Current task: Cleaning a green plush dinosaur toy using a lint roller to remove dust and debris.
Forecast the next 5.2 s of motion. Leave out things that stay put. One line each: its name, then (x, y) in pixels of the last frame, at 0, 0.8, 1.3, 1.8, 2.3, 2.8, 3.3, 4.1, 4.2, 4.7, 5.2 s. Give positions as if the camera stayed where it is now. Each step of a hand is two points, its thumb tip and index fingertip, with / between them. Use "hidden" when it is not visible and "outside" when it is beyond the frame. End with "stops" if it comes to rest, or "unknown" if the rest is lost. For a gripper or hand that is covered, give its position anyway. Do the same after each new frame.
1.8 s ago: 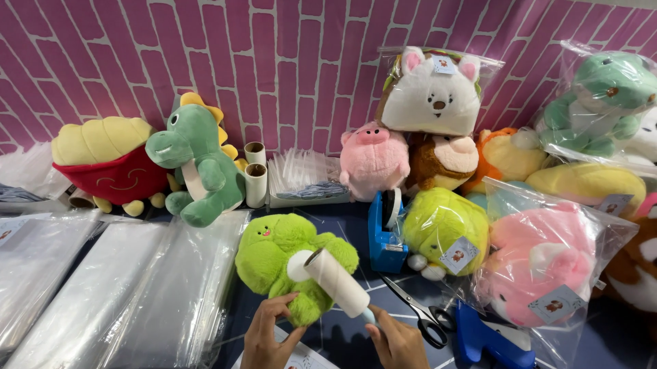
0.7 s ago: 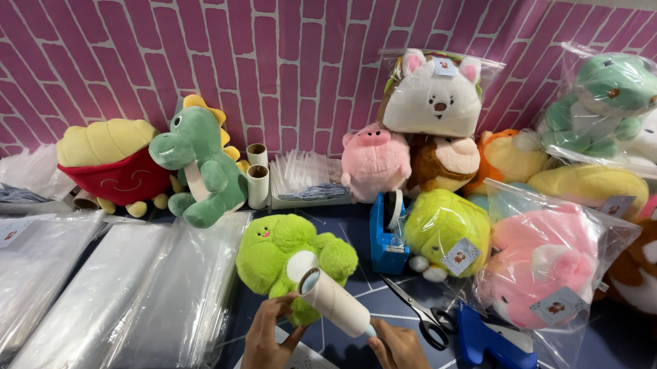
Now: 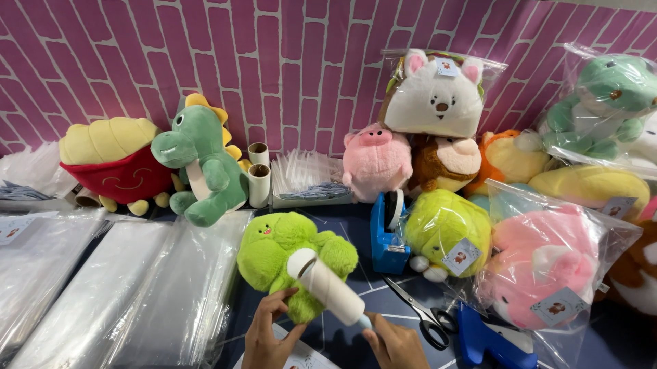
fluffy lime-green plush dinosaur: (294, 261) (293, 260) (294, 260) (302, 260) (303, 275) (304, 280) (311, 286) (317, 289) stops
lint roller with light blue handle: (333, 291) (332, 293) (329, 298) (332, 261) (319, 270) (326, 273) (324, 285) (352, 253) (333, 268) (323, 276) (315, 289)
left hand: (307, 322)/(289, 306) (306, 321)/(291, 306) (304, 322)/(290, 308) (277, 309)/(283, 299) (251, 286)/(240, 266) (268, 305)/(255, 276) (283, 309)/(273, 284) (298, 309)/(290, 292) (293, 309)/(287, 293) (288, 312)/(278, 288) (291, 315)/(274, 290)
right hand: (366, 329)/(365, 318) (366, 332)/(362, 325) (366, 332)/(366, 324) (374, 299)/(373, 282) (363, 302)/(361, 282) (360, 313)/(359, 299) (360, 323)/(358, 309) (383, 309)/(385, 291) (370, 320)/(374, 308) (365, 322)/(366, 310) (359, 332)/(359, 320)

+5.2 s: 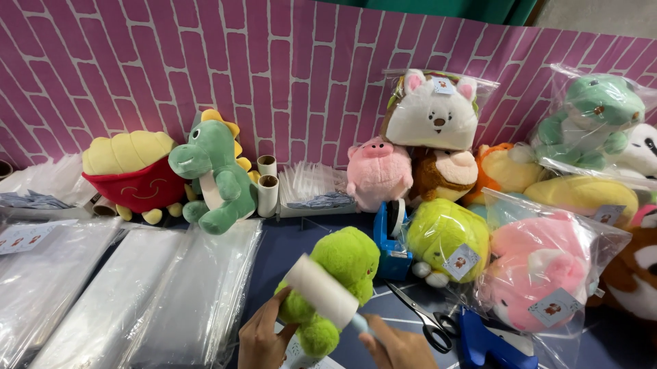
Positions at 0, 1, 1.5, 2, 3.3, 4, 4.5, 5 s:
lint roller with light blue handle: (322, 291) (329, 277) (315, 292) (336, 296) (343, 299) (351, 296) (368, 274) (336, 308)
left hand: (300, 316)/(284, 291) (297, 316)/(292, 289) (301, 318)/(286, 291) (291, 312)/(277, 287) (301, 311)/(283, 292) (307, 318)/(291, 297) (309, 314)/(292, 295) (318, 321)/(297, 307)
right hand: (364, 331)/(364, 321) (373, 317)/(376, 304) (362, 328)/(357, 314) (368, 337)/(365, 328) (387, 331)/(381, 317) (392, 328)/(388, 312) (401, 319)/(399, 302) (376, 348)/(370, 347)

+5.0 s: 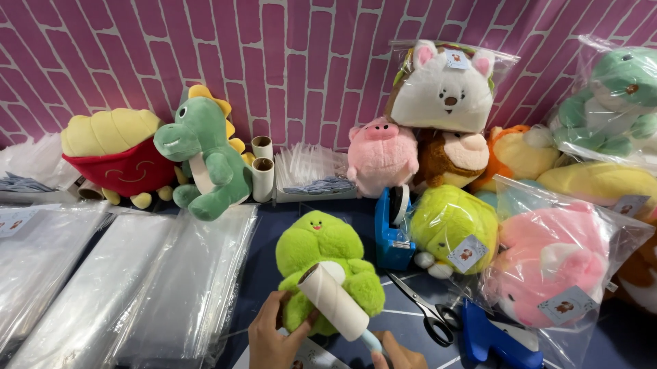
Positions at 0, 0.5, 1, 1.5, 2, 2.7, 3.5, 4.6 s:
fluffy lime-green plush dinosaur: (326, 272) (323, 264) (318, 265) (320, 265) (316, 266) (318, 266) (315, 262) (309, 261)
lint roller with light blue handle: (334, 301) (322, 320) (346, 284) (332, 305) (356, 277) (338, 297) (353, 294) (340, 311)
left hand: (314, 315)/(292, 300) (321, 329)/(301, 305) (323, 321)/(307, 303) (324, 322)/(306, 303) (321, 320)/(308, 306) (314, 316)/(318, 297) (304, 304)/(287, 275) (297, 303)/(280, 277)
right hand: (375, 344)/(368, 341) (368, 361)/(359, 345) (376, 340)/(370, 325) (373, 347)/(368, 327) (390, 328)/(383, 312) (380, 346)/(368, 332) (394, 337)/(385, 315) (383, 349)/(376, 327)

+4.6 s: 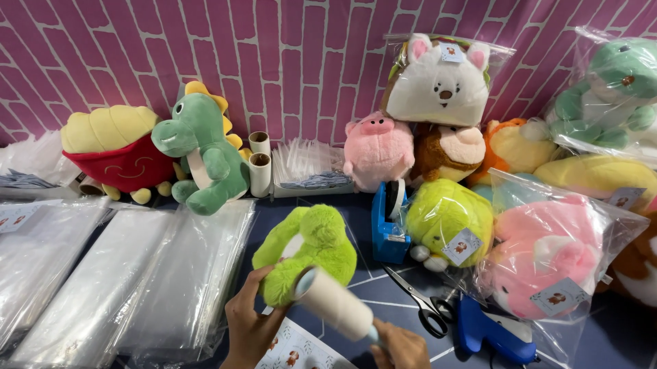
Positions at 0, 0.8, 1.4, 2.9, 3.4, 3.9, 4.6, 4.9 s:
lint roller with light blue handle: (335, 303) (330, 311) (369, 268) (377, 261) (356, 279) (342, 294) (330, 307) (364, 278)
left hand: (293, 296)/(276, 270) (305, 302)/(289, 272) (308, 306)/(294, 272) (309, 305)/(293, 272) (308, 305)/(292, 271) (305, 304)/(289, 270) (299, 297)/(280, 269) (297, 296)/(278, 267)
right hand: (377, 340)/(370, 318) (376, 340)/(370, 318) (392, 324)/(390, 303) (399, 320)/(396, 298) (390, 327)/(385, 303) (385, 332)/(377, 308) (373, 344)/(370, 317) (387, 331)/(384, 308)

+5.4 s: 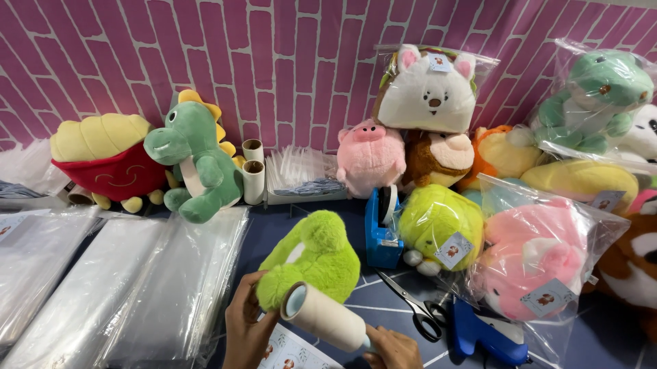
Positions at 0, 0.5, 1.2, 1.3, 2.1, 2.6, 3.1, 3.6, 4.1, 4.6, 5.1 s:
fluffy lime-green plush dinosaur: (310, 261) (310, 261) (308, 261) (308, 260) (308, 258) (306, 259) (304, 257) (318, 272) (322, 271) stops
lint roller with light blue handle: (324, 317) (334, 309) (356, 289) (345, 296) (336, 302) (367, 266) (368, 272) (348, 292) (336, 298) (367, 260) (353, 284)
left hand: (292, 300)/(277, 276) (293, 300)/(276, 277) (294, 301)/(276, 279) (294, 300)/(276, 278) (295, 302)/(275, 278) (290, 300)/(272, 276) (279, 289)/(266, 272) (294, 292)/(271, 269) (305, 303)/(288, 283) stops
right hand: (369, 347)/(364, 323) (376, 343)/(369, 319) (384, 338)/(376, 314) (382, 339)/(374, 315) (378, 340)/(369, 317) (388, 326)/(384, 302) (389, 330)/(386, 305) (378, 336)/(373, 310) (374, 336)/(370, 312) (388, 322)/(385, 298) (379, 336)/(376, 309)

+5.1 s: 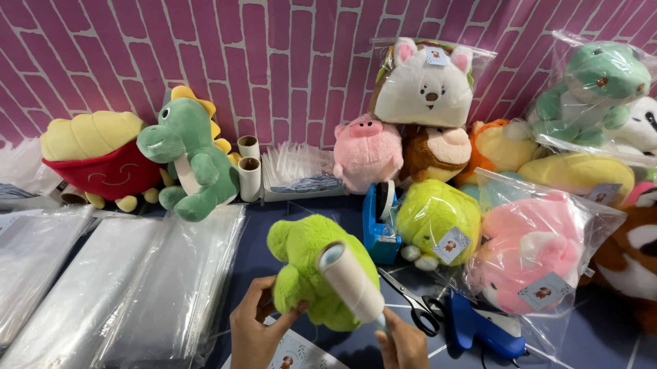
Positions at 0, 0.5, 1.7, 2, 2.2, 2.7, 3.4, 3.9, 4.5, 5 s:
fluffy lime-green plush dinosaur: (321, 269) (325, 267) (311, 256) (310, 256) (308, 255) (311, 258) stops
lint roller with light blue handle: (351, 282) (330, 305) (330, 308) (358, 280) (353, 286) (372, 256) (359, 276) (368, 257) (354, 281) (378, 249)
left hand: (307, 304)/(287, 284) (304, 307)/(286, 283) (296, 307)/(284, 286) (299, 307)/(284, 282) (295, 307)/(281, 281) (292, 312)/(283, 286) (298, 316)/(288, 295) (302, 320)/(289, 296) stops
right hand: (377, 333)/(374, 306) (370, 340)/(366, 313) (372, 341)/(368, 316) (382, 331)/(379, 307) (383, 330)/(381, 307) (391, 317)/(383, 298) (385, 329)/(375, 311) (392, 318)/(383, 299) (386, 329)/(379, 309) (399, 309)/(391, 292)

